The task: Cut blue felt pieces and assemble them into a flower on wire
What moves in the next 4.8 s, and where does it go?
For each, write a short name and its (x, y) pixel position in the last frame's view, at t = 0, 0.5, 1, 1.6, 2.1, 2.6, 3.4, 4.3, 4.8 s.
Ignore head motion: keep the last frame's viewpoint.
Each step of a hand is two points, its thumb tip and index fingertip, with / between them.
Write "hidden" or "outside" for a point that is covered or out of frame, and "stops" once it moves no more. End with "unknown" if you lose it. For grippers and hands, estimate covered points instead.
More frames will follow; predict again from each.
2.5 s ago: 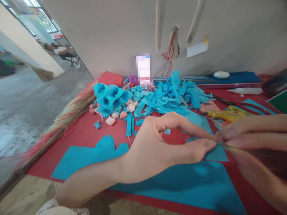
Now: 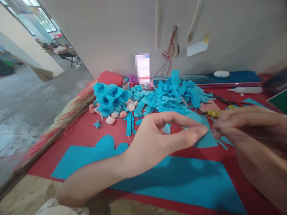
small blue felt petal: (205, 137) (199, 132) (182, 114) (188, 120) (200, 129) (201, 128) (203, 133) (215, 131) (217, 155)
thin metal wire: (251, 136) (240, 124) (211, 102) (221, 111) hidden hidden (244, 133) stops
left hand: (206, 132)/(208, 134) (196, 123)/(200, 128) (181, 106)/(183, 108) (186, 112)/(187, 113) (203, 127)/(210, 127) (206, 132)/(210, 135) (202, 133)/(203, 137) (194, 134)/(195, 139) (207, 142)/(217, 144)

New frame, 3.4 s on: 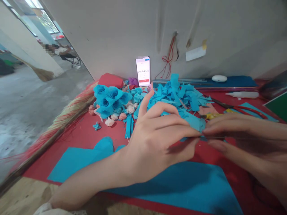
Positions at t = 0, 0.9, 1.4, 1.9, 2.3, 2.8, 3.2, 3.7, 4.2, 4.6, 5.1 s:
small blue felt petal: (200, 137) (211, 135) (213, 159) (215, 153) (220, 156) (216, 159) (217, 164) (217, 158) (215, 150) (208, 148) (206, 139)
thin metal wire: (238, 138) (238, 137) (239, 137) (254, 146) hidden hidden hidden hidden hidden hidden hidden
left hand: (199, 138)/(200, 141) (191, 138)/(192, 143) (203, 146)/(213, 149) (211, 145)/(211, 152) (217, 153)/(218, 160) (219, 157)/(216, 157) (219, 156)/(206, 162) (220, 156)/(210, 158) (206, 150)/(220, 141) (211, 148)/(210, 146) (218, 148)/(211, 143)
right hand: (207, 140)/(208, 137) (217, 128)/(219, 131) (205, 142)/(215, 153) (212, 146)/(209, 145) (233, 159)/(222, 157) unknown

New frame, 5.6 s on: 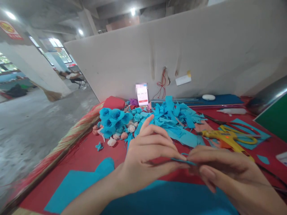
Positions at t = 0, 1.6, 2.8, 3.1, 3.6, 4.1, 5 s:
small blue felt petal: (185, 161) (190, 177) (188, 183) (193, 186) (187, 187) (199, 164) (180, 148)
thin metal wire: hidden (233, 178) (223, 196) (221, 200) hidden hidden hidden
left hand: (188, 164)/(183, 162) (193, 177)/(188, 180) (191, 183)/(184, 186) (190, 185)/(188, 186) (188, 186)/(189, 188) (189, 165)/(196, 155) (183, 153)/(182, 154)

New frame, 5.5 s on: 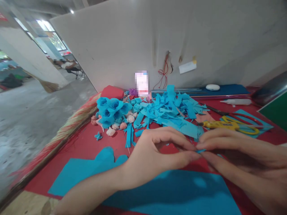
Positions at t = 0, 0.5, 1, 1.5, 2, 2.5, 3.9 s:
small blue felt petal: (200, 152) (206, 148) (208, 147) (210, 144) (210, 145) (209, 145) (207, 138)
yellow hot glue gun: (226, 125) (226, 125) (226, 125) (226, 125) (226, 125) (226, 125) (234, 130)
left hand: (201, 158)/(201, 158) (200, 155)/(206, 161) (205, 162)/(209, 151) (200, 157)/(218, 147) (195, 156)/(216, 148) (193, 155)/(214, 148) (197, 148)/(208, 142)
right hand: (202, 153)/(205, 155) (205, 149)/(211, 145) (212, 149)/(214, 141) (214, 145)/(214, 136) (207, 151)/(210, 138) (207, 144)/(211, 140) (237, 130)/(239, 134)

